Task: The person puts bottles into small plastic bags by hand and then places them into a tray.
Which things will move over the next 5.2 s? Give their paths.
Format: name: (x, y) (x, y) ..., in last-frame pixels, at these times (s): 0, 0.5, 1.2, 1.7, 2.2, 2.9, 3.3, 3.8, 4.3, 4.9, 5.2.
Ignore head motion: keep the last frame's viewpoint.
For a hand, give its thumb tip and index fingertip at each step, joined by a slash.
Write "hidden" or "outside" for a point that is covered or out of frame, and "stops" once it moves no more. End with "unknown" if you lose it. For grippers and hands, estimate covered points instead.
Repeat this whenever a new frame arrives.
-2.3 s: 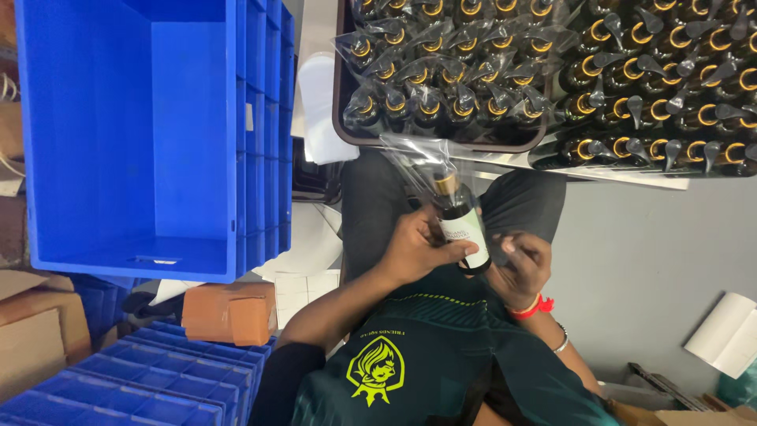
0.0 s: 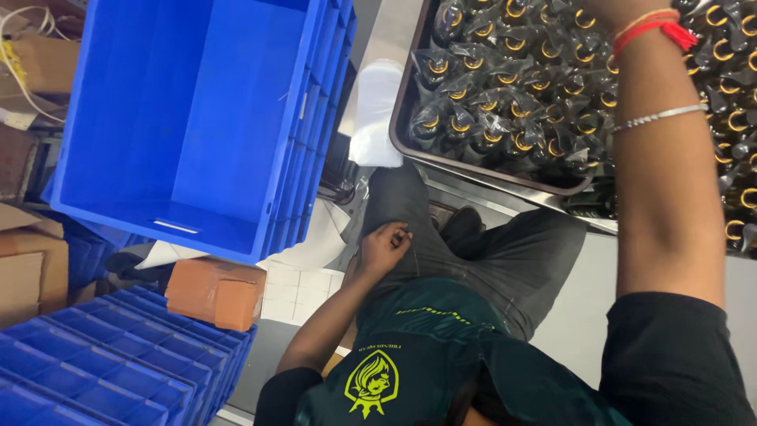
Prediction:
dark pump bottle with green and white label: hidden hidden hidden (666, 261) (621, 291) (530, 298) (511, 299) (496, 290) (480, 258) (477, 264) (487, 266)
small clear plastic bag: hidden hidden hidden hidden (382, 123) (382, 128) (370, 120) (381, 164) (438, 202) (466, 225) (477, 226)
left hand: (409, 236)/(405, 224) (407, 234)/(403, 224) (406, 232)/(401, 223) (357, 163)/(341, 159) (370, 151)/(357, 145) (362, 141)/(355, 141) (355, 145)/(354, 137) (380, 175)/(378, 171) (438, 215)/(430, 202) (464, 252)/(464, 224) (476, 273)/(480, 237)

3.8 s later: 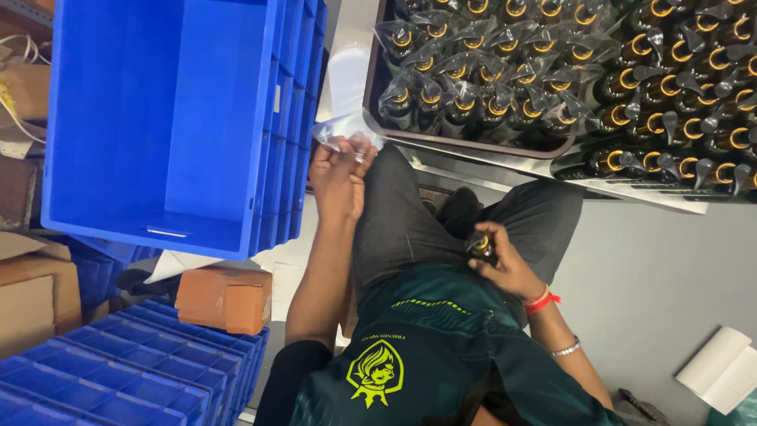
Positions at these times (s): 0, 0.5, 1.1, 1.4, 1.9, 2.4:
dark pump bottle with green and white label: (481, 250) (453, 212) (450, 218) (459, 218) (460, 222) (465, 218)
small clear plastic bag: (347, 134) (404, 161) (433, 180) (444, 179) (441, 174) (451, 150)
left hand: (347, 144)/(346, 141) (406, 174)/(397, 163) (434, 207)/(432, 179) (448, 226)/(449, 190) (447, 220)/(451, 185) (460, 252)/(463, 219)
right hand: (472, 267)/(475, 228) (437, 233)/(483, 183) (436, 238)/(481, 186) (443, 242)/(503, 187) (455, 269)/(522, 188) (468, 252)/(496, 235)

